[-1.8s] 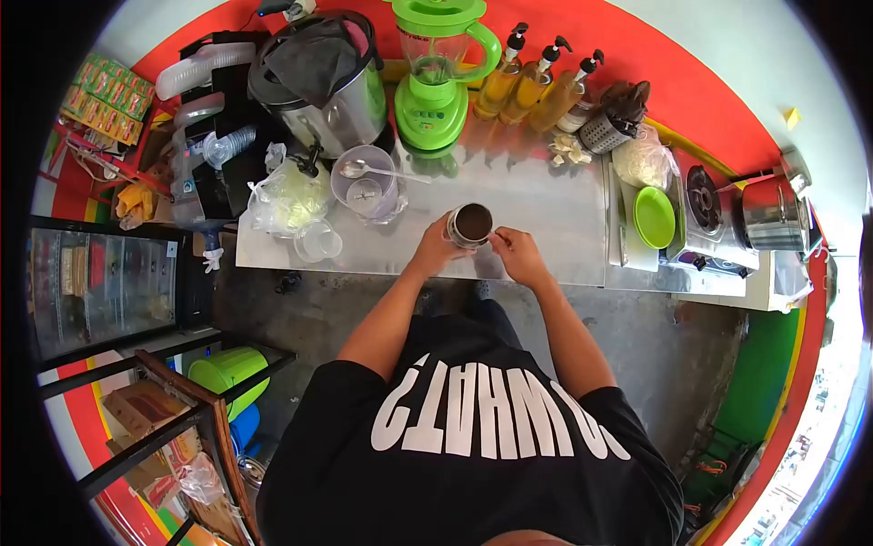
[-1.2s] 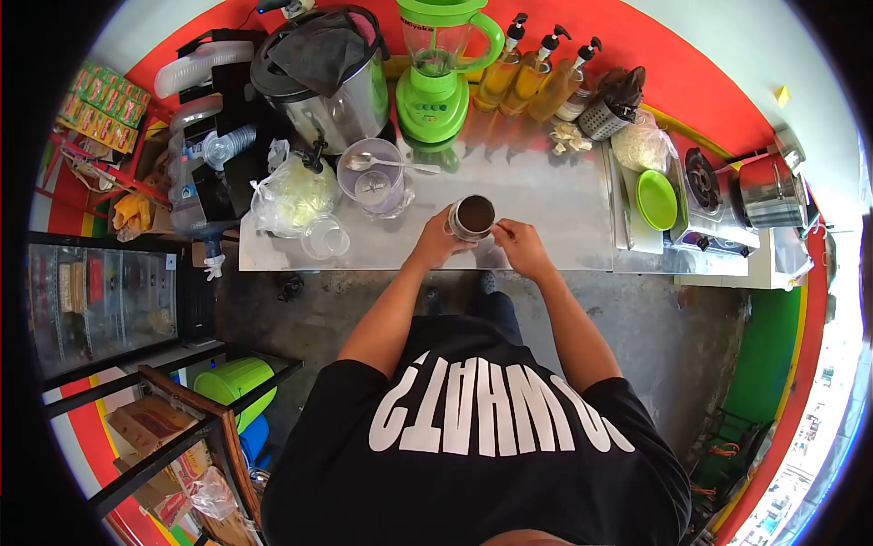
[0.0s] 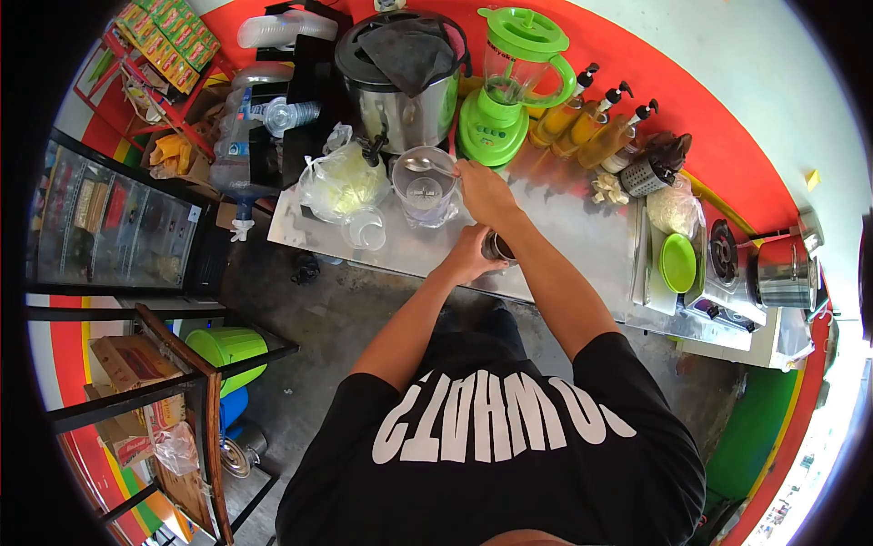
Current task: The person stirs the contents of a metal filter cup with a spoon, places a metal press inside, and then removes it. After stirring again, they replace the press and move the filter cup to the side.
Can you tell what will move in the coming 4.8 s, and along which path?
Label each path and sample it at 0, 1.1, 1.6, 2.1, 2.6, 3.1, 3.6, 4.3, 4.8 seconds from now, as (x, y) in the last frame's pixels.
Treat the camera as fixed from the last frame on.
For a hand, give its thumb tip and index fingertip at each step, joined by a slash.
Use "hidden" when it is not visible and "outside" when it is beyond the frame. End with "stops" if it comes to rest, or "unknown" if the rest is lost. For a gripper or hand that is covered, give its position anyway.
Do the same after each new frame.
long metal spoon: (436, 168) (537, 242) (540, 243) (537, 251) (540, 246) (537, 255) (537, 244) (535, 254) (534, 254)
left hand: (503, 267)/(500, 227) (512, 270)/(517, 223) (511, 270)/(517, 225) (511, 269)/(519, 226) (509, 271)/(517, 225) (506, 269)/(513, 223) (507, 268)/(517, 225) (498, 259)/(520, 223) (489, 251)/(509, 223)
right hand: (466, 183)/(457, 169) (544, 249)/(542, 244) (541, 246)/(537, 241) (536, 255)/(533, 248) (540, 252)/(537, 245) (537, 258)/(535, 253) (536, 246)/(535, 241) (538, 256)/(534, 251) (534, 258)/(532, 252)

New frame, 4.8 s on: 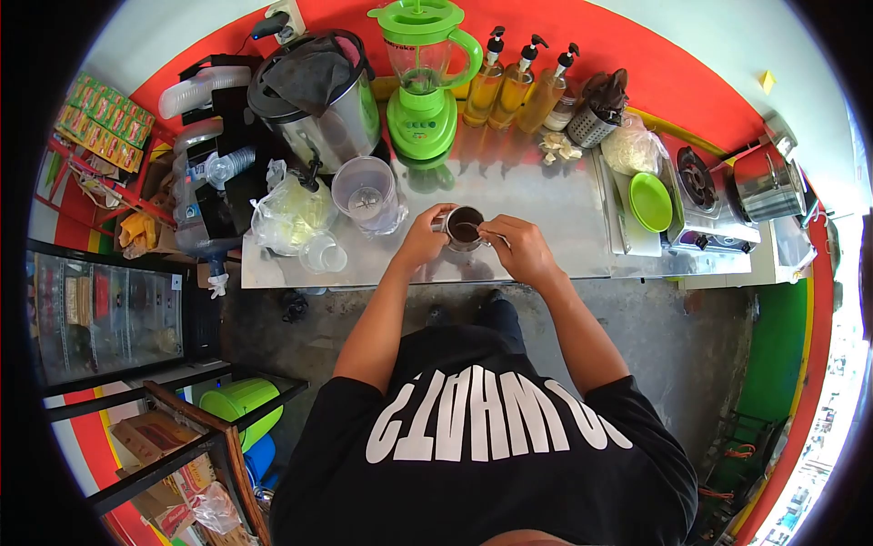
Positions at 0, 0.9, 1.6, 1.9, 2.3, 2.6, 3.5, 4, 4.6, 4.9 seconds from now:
long metal spoon: (488, 232) (489, 220) (492, 210) (489, 224) (492, 226) (490, 226) (444, 179) (375, 174) stops
left hand: (446, 242)/(459, 208) (464, 254)/(466, 210) (468, 246)/(464, 201) (465, 256)/(467, 211) (465, 256)/(467, 211) (466, 258)/(467, 208) (450, 257)/(435, 207) (422, 253)/(410, 225) (443, 257)/(431, 221) (466, 258)/(457, 215)
right hand: (485, 236)/(481, 231) (488, 221)/(486, 218) (484, 214)/(484, 210) (485, 223)/(485, 218) (486, 231)/(483, 227) (488, 226)/(488, 222) (475, 172)/(466, 175) (406, 167)/(401, 163) (419, 181)/(431, 141) (463, 255)/(469, 202)

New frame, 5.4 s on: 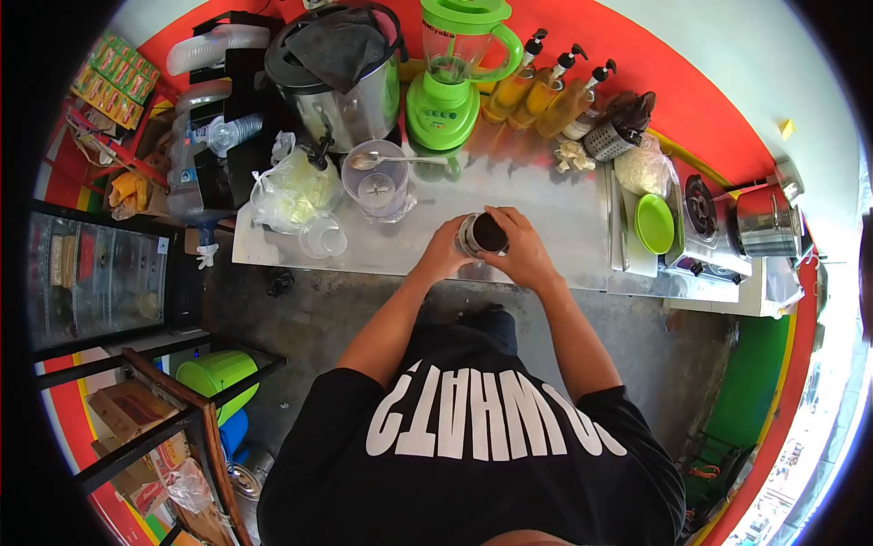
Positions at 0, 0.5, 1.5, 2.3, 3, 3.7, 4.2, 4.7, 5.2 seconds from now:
metal filter cup: (484, 233) (516, 207) (543, 163) (570, 129) (572, 134) (627, 102) (622, 104) (614, 118) (567, 175)
clear drinking glass: (467, 242) (486, 220) (516, 188) (537, 168) (543, 175) (588, 165) (582, 162) (573, 167) hidden
left hand: (482, 260)/(477, 217) (502, 241)/(497, 195) (527, 205)/(532, 167) (544, 180)/(550, 131) (548, 190)/(552, 138) (592, 170)/(603, 104) (585, 167)/(592, 105) (573, 172)/(586, 112) (541, 218)/(540, 153)
right hand: (487, 251)/(492, 204) (511, 230)/(512, 178) (546, 185)/(533, 123) (577, 151)/(564, 77) (573, 157)/(563, 83) (629, 120)/(612, 44) (617, 126)/(612, 54) (616, 151)/(606, 65) (557, 211)/(561, 132)

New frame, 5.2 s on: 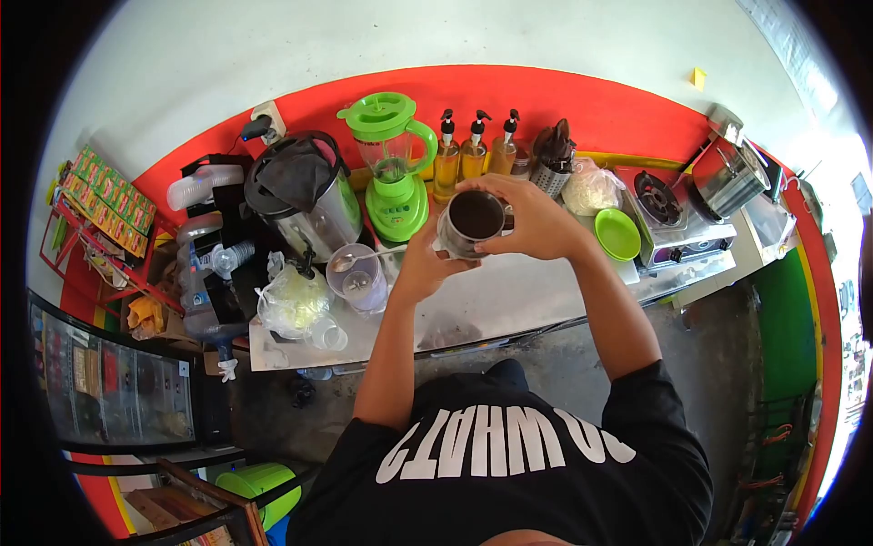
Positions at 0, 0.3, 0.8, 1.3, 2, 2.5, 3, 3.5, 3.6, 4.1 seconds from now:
metal filter cup: (473, 221) (467, 248) (470, 274) (465, 281) (465, 300) (464, 300) (461, 302) (463, 295) (460, 300) (470, 294)
left hand: (480, 265)/(464, 214) (476, 281)/(460, 236) (475, 308)/(467, 264) (469, 313)/(458, 274) (472, 323)/(459, 289) stops
right hand: (477, 252)/(458, 191) (472, 274)/(458, 217) (474, 293)/(466, 250) (467, 305)/(459, 265) (470, 315)/(462, 279) (467, 318)/(462, 278) (465, 316)/(466, 277) (462, 316)/(462, 277) (463, 315)/(463, 276) (468, 313)/(469, 274)

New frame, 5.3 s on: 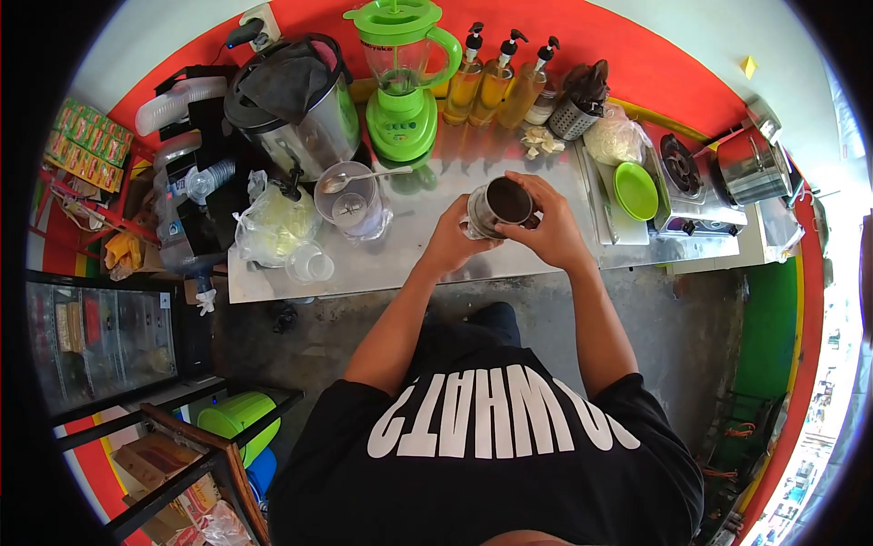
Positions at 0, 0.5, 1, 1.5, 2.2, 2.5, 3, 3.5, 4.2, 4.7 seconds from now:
metal filter cup: (503, 205) (492, 226) (476, 238) (467, 237) (402, 244) (397, 247) (394, 247) stops
metal filter press: (351, 210) (351, 210) (351, 210) (349, 211) (346, 213) (347, 211) (400, 243) (391, 244) stops
clear drinking glass: (475, 227) (470, 237) (460, 251) (450, 251) (391, 262) (386, 267) (382, 265) stops
left hand: (501, 245)/(490, 201) (490, 254)/(482, 208) (477, 262)/(468, 222) (467, 263)/(454, 224) (411, 265)/(383, 234) (408, 270)/(376, 234) (412, 270)/(382, 231) stops
right hand: (501, 231)/(506, 177) (489, 249)/(495, 199) (475, 261)/(478, 217) (469, 260)/(475, 209) (353, 213)/(347, 201) (351, 212)/(350, 205) (406, 243)/(403, 236) (397, 247)/(395, 241) stops

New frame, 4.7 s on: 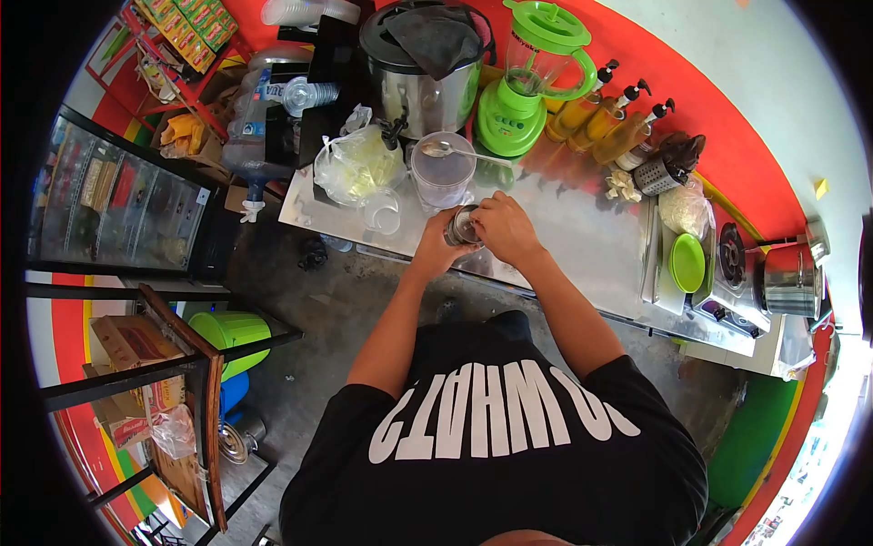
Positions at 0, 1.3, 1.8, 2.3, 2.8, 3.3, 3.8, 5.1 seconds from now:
metal filter cup: (465, 225) (464, 226) (466, 225) (467, 223) (476, 211) (491, 204) (567, 105) (593, 130)
metal filter press: (467, 224) (465, 226) (467, 225) (468, 222) (478, 211) (491, 202) hidden (586, 125)
left hand: (479, 249)/(466, 208) (478, 251)/(465, 209) (480, 252)/(470, 208) (479, 249)/(471, 210) (478, 241)/(468, 197) (490, 242)/(471, 186) (542, 142)/(537, 86) (590, 172)/(587, 113)
right hand: (478, 226)/(475, 222) (476, 238)/(476, 230) (478, 234)/(478, 229) (474, 226)/(475, 223) (474, 225)/(480, 204) (486, 219)/(488, 179) (570, 103)/(570, 92) (596, 163)/(602, 128)

